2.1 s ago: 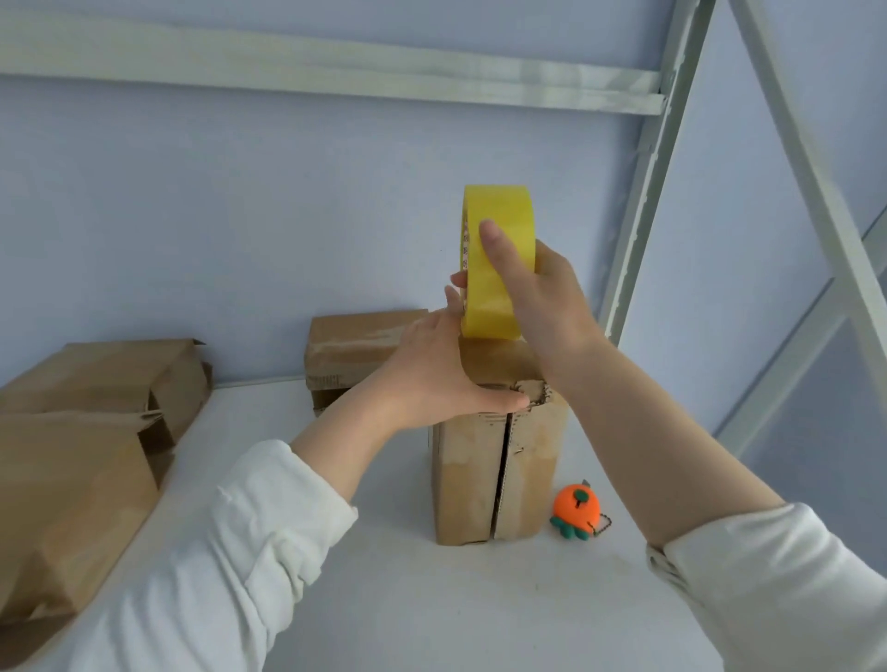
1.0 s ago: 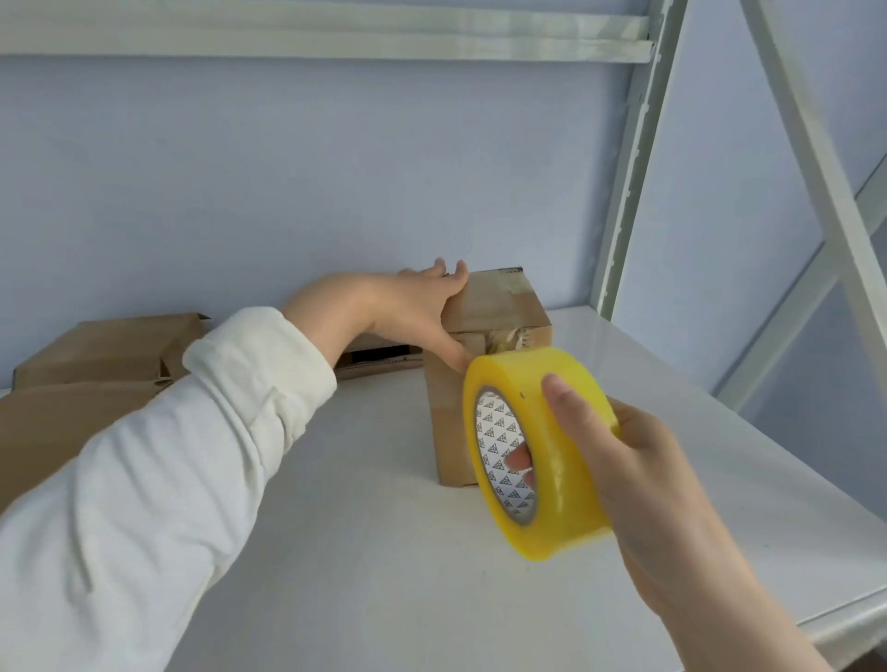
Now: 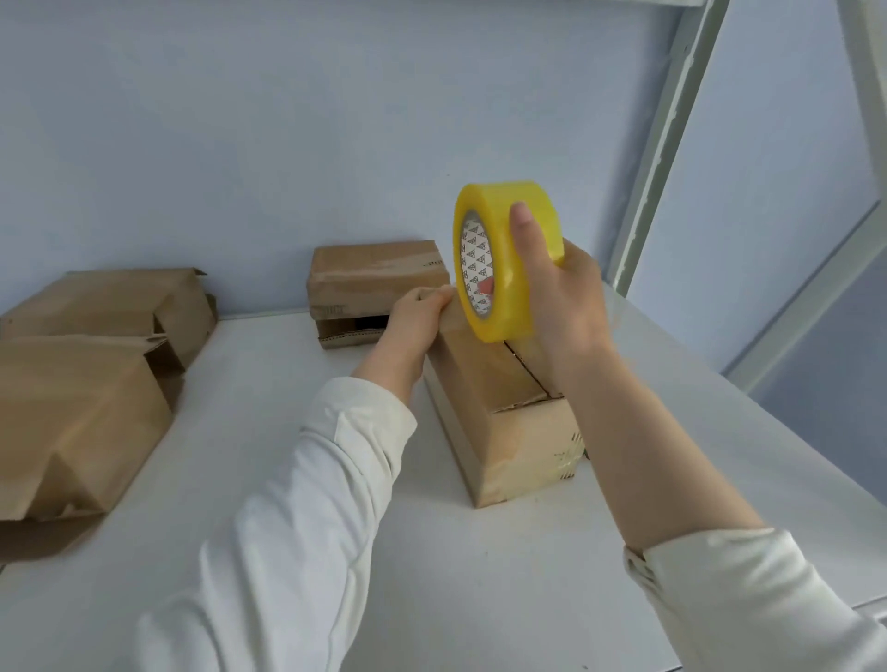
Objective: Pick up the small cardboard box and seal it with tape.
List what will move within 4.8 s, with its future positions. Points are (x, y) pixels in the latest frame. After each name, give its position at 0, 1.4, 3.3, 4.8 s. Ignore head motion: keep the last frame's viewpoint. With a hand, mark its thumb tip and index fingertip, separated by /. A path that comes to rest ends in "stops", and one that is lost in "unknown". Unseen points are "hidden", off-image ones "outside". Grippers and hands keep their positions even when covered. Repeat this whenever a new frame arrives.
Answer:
yellow tape roll: (504, 260) (566, 458) (545, 514) (553, 517)
small cardboard box with dark torn patch: (506, 409) (483, 355) (497, 349) (497, 349)
orange carrot-shaped cutter: (586, 429) (586, 429) (571, 362) (607, 360)
left hand: (452, 288)/(454, 293) (520, 337)/(510, 297) (525, 410)/(530, 422) (524, 404)/(556, 407)
right hand: (510, 206)/(497, 258) (533, 426)/(520, 430) (535, 373)/(519, 357) (556, 369)/(564, 354)

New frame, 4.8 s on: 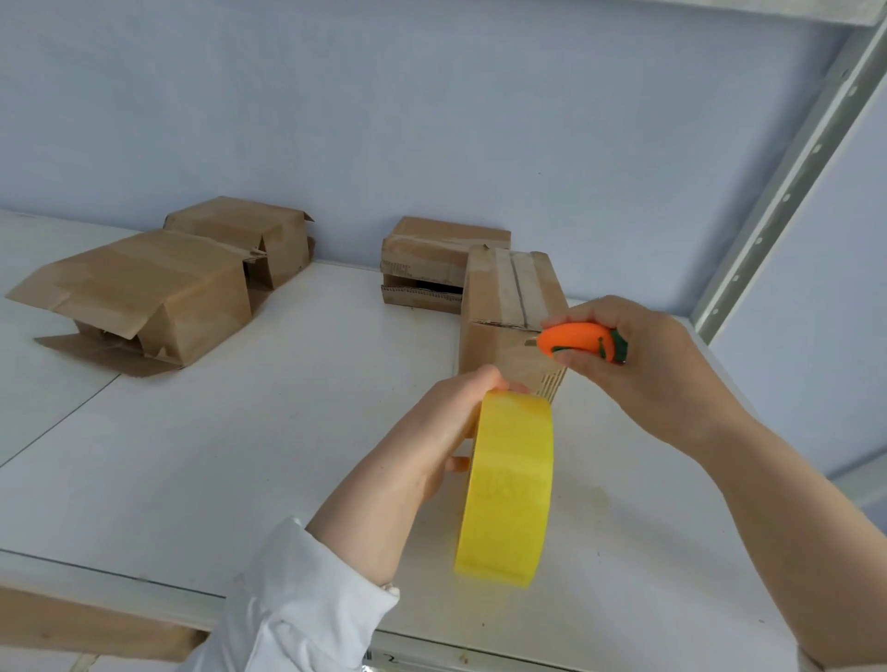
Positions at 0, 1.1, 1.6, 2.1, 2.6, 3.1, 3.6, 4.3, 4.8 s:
yellow tape roll: (506, 488) (503, 489) (502, 502) (501, 520) (529, 531) (477, 520) (295, 359) (286, 384) (286, 384)
small cardboard box with dark torn patch: (510, 330) (510, 330) (510, 330) (510, 330) (510, 330) (510, 330) (510, 330) (498, 352) (559, 419)
orange carrot-shaped cutter: (581, 342) (575, 385) (546, 305) (566, 302) (530, 368) (496, 384) (336, 316) hidden hidden
left hand: (513, 379)/(544, 392) (511, 383)/(509, 395) unknown
right hand: (547, 351)/(545, 329) (558, 397)/(544, 381) (514, 337)/(521, 293) (542, 292)/(538, 277) (495, 365)/(512, 344) (479, 339)/(467, 374) (495, 262)/(479, 266) (545, 374)/(517, 328) (642, 434)/(613, 370)

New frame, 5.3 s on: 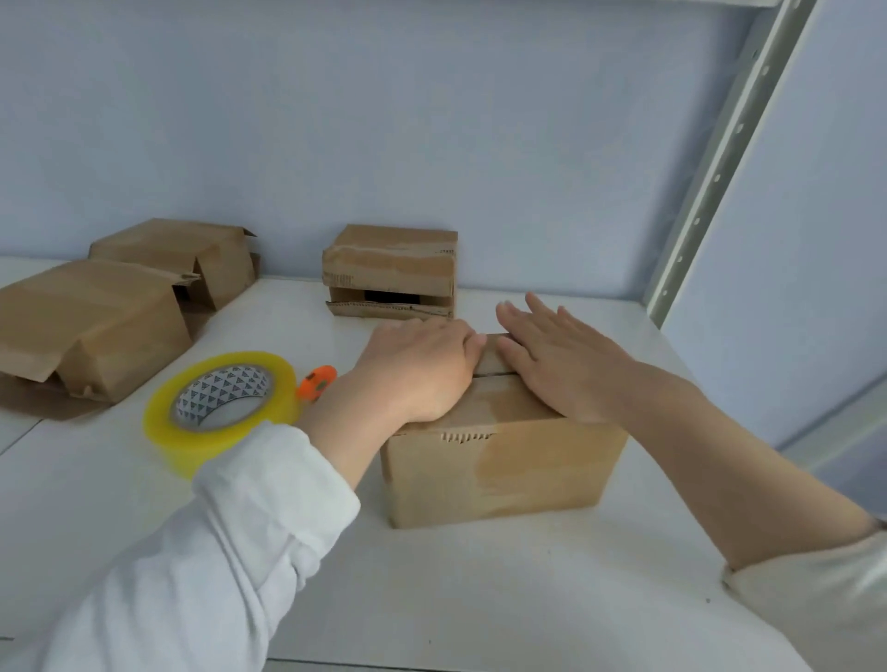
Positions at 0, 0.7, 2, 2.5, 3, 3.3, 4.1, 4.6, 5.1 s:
small cardboard box with dark torn patch: (499, 436) (505, 435) (500, 439) (506, 439) (511, 445) (512, 444) (508, 418) (499, 443) (497, 448)
left hand: (480, 323)/(472, 334) (486, 318)/(472, 341) (385, 349)/(431, 358) (398, 357)/(426, 359) (494, 348)/(489, 313) (494, 347)/(491, 315) (424, 382)/(409, 321) (499, 342)/(498, 304) (496, 350)/(494, 316)
right hand: (500, 339)/(494, 304) (503, 321)/(487, 319) (635, 371)/(569, 362) (598, 381)/(554, 395) (512, 353)/(520, 313) (511, 352)/(518, 315) (588, 402)/(594, 354) (507, 349)/(506, 304) (478, 420)/(500, 324)

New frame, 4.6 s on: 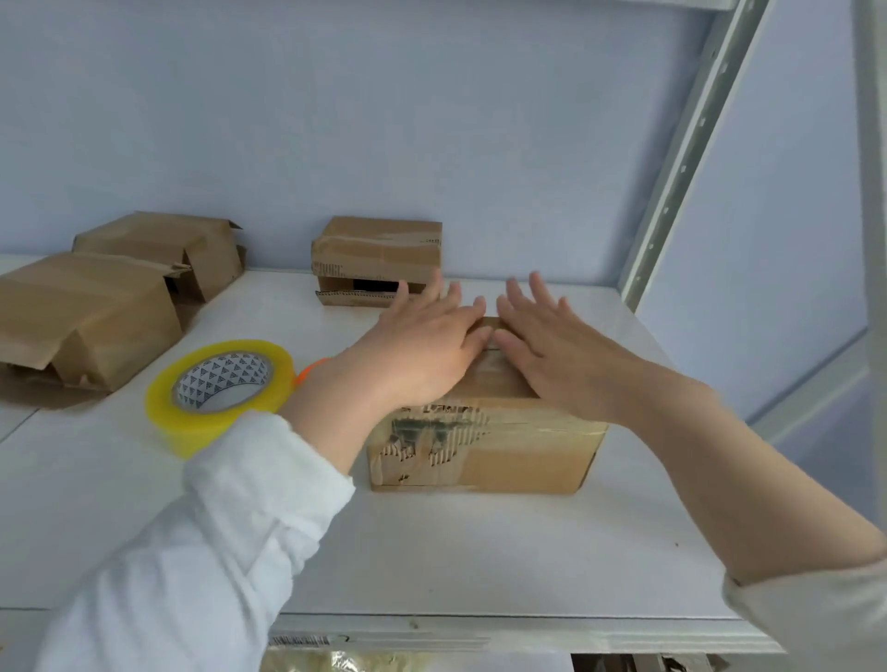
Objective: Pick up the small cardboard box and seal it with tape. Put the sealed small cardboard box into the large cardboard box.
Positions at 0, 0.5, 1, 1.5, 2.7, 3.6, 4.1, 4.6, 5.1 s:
small cardboard box with dark torn patch: (488, 416) (486, 421) (516, 376) (526, 592) outside outside outside outside outside
left hand: (487, 319)/(484, 286) (484, 327)/(481, 297) (416, 416)/(405, 352) outside/(439, 491) outside outside outside outside outside
right hand: (494, 325)/(492, 285) (471, 388)/(486, 304) (548, 403)/(549, 291) outside/(609, 541) outside outside outside outside outside

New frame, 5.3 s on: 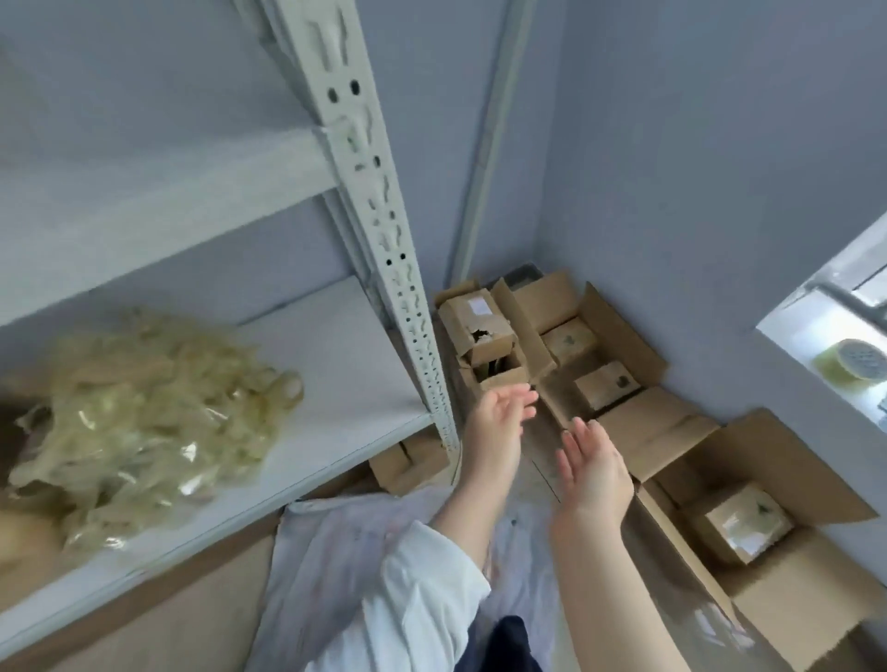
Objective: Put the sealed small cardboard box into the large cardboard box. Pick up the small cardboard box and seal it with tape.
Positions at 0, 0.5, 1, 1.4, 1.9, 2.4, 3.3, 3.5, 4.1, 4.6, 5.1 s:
left hand: (514, 396)/(533, 386) outside outside outside outside outside outside outside outside outside outside
right hand: (586, 426)/(582, 421) (116, 271)/(74, 238) outside outside outside outside outside outside outside outside outside

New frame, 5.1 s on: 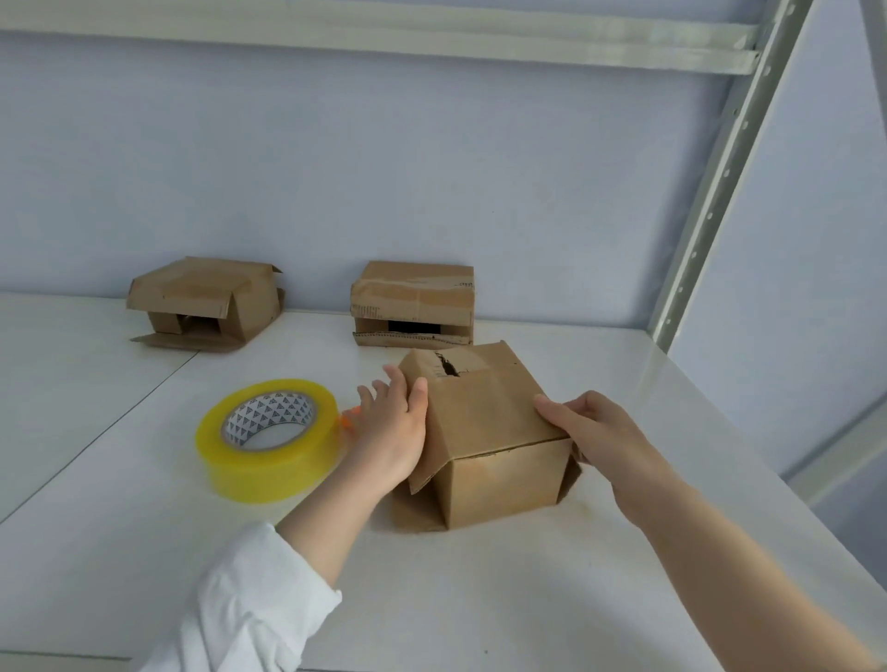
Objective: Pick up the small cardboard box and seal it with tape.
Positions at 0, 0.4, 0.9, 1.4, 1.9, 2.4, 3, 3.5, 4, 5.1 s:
yellow tape roll: (269, 438) (269, 438) (269, 438) (278, 432) (218, 454) (199, 463) (211, 472) (297, 405) (462, 487) (460, 374)
orange carrot-shaped cutter: (349, 418) (349, 418) (349, 418) (349, 418) (307, 363) (293, 356) (321, 371) (595, 273) (607, 495) hidden
small cardboard box with open flaps: (488, 436) (483, 443) (494, 442) (519, 437) stops
left hand: (417, 379)/(392, 361) (445, 370)/(424, 367) (456, 379)/(434, 369) (342, 434)/(306, 424) (169, 388)/(212, 434) (221, 355)/(219, 371) (232, 361)/(229, 380) (279, 233)/(271, 274) (466, 319)/(469, 348) (472, 255)/(465, 268)
right hand: (532, 395)/(553, 424) (537, 410)/(543, 426) (534, 413)/(535, 430) (365, 344)/(391, 300) (236, 360)/(233, 339) (215, 352)/(230, 343) (267, 338)/(246, 361) (590, 243)/(570, 260) (619, 452)/(636, 469) (391, 363)/(422, 354)

